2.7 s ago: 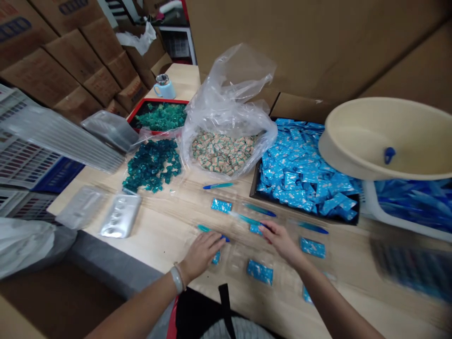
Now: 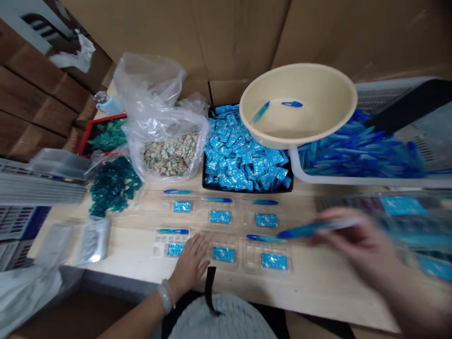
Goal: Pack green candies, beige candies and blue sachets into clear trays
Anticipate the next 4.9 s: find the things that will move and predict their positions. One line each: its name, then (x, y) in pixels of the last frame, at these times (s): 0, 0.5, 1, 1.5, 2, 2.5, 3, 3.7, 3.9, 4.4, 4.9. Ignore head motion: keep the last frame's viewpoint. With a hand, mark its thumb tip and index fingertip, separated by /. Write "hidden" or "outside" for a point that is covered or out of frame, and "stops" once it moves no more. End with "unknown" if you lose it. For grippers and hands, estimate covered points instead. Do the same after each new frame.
blue and teal pen: hidden (209, 239) (178, 245) (138, 253) hidden hidden hidden hidden hidden hidden hidden
left hand: (206, 264)/(211, 245) (206, 271)/(205, 238) (124, 237)/(131, 239) (86, 170)/(107, 168) (153, 168)/(157, 168) (158, 171)/(162, 166) (159, 172)/(162, 171) (157, 176)/(163, 174) (160, 176)/(166, 175) (157, 175)/(162, 172) (158, 181)/(162, 180)

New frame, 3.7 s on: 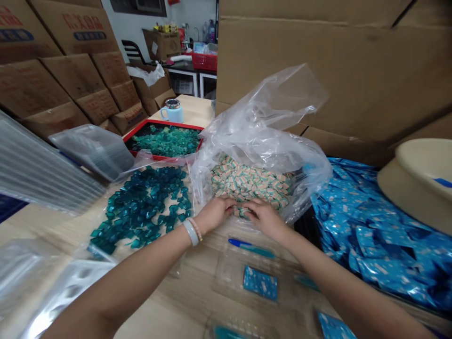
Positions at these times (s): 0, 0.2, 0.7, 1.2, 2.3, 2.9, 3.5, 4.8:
stack of beige candies: hidden hidden hidden hidden (239, 219) (243, 221) (249, 222) (251, 221)
left hand: (235, 210)/(242, 210) (238, 211)/(243, 211) (233, 207)/(238, 204) (230, 216)/(234, 217) (232, 219)/(238, 217) (231, 221)/(239, 216) (236, 218)/(242, 217) (237, 214)/(245, 211)
right hand: (246, 212)/(240, 209) (246, 213)/(239, 208) (255, 218)/(248, 214) (253, 226)/(242, 218) (242, 223)/(236, 217) (247, 226)/(241, 222) (254, 224)/(245, 216) (252, 224)/(246, 218)

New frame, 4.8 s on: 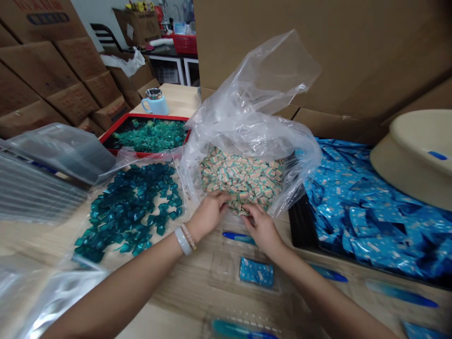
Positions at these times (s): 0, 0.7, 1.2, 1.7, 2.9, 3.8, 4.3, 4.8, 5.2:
stack of beige candies: (244, 213) (237, 209) (243, 207) outside (224, 269) (226, 267) (227, 267) stops
stack of beige candies: hidden hidden (225, 203) outside (214, 289) (215, 287) (217, 286) (220, 322) outside
left hand: (229, 208)/(237, 204) (225, 214)/(234, 207) (226, 208)/(230, 201) outside (211, 306)/(220, 304) (212, 298)/(221, 296) (216, 302)/(225, 298) outside/(220, 324) outside
right hand: (245, 216)/(239, 210) (240, 213)/(230, 210) (245, 211)/(238, 207) outside (227, 274)/(221, 272) (228, 272)/(222, 267) (227, 269)/(228, 267) outside/(220, 333) outside

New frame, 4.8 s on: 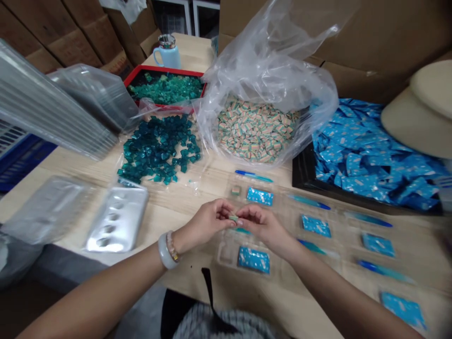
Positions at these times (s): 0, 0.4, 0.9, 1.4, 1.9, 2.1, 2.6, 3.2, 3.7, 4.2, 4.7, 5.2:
stack of beige candies: (234, 218) (228, 253) (232, 254) (229, 254) stops
left hand: (237, 224)/(236, 213) (226, 270)/(230, 252) (227, 272)/(231, 266) (224, 266)/(229, 261) (229, 274)/(232, 268) (232, 252)/(236, 243) (233, 198)/(238, 192) (235, 199)/(237, 193) (250, 74)/(273, 92) (235, 134)/(236, 137) (241, 145)/(242, 141) (247, 148)/(247, 147)
right hand: (238, 221)/(236, 217) (236, 262)/(232, 261) (237, 267)/(231, 262) (238, 261)/(235, 258) (236, 262)/(233, 264) (246, 242)/(242, 242) (241, 195)/(237, 194) (247, 190)/(244, 189) (262, 97)/(251, 96) (252, 138)/(247, 138) (256, 148)/(253, 146) (256, 151)/(253, 150)

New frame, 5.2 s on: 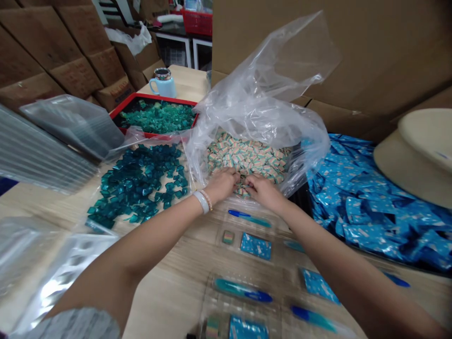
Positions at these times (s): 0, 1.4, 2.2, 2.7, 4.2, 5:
stack of beige candies: hidden (242, 183) (233, 185) (227, 186) (225, 188) (230, 188)
left hand: (238, 185)/(238, 184) (242, 186)/(245, 188) (226, 190)/(232, 188) (223, 187)/(229, 189) (225, 190)/(230, 193) (222, 193)/(227, 189)
right hand: (248, 188)/(245, 187) (249, 186)/(246, 186) (247, 184)/(245, 182) (232, 189)/(228, 191) (230, 192)/(227, 194) (238, 193)/(230, 188)

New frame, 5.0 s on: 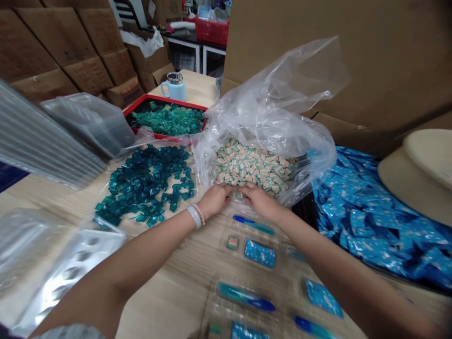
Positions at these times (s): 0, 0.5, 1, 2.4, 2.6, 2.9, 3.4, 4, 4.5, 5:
stack of beige candies: (237, 193) (236, 193) (241, 184) (304, 292) (303, 285) (307, 288) (313, 298) (314, 296) (311, 297) (308, 298)
left hand: (229, 197)/(233, 194) (227, 198)/(233, 196) (242, 192)/(242, 182) (297, 295)/(297, 295) unknown
right hand: (244, 199)/(236, 193) (245, 192)/(241, 195) (244, 192)/(241, 189) (311, 298)/(306, 288) (309, 294)/(304, 286) (309, 292)/(306, 291) (316, 298)/(314, 298) (320, 298)/(311, 298) (317, 302)/(309, 304) (257, 160)/(250, 151)

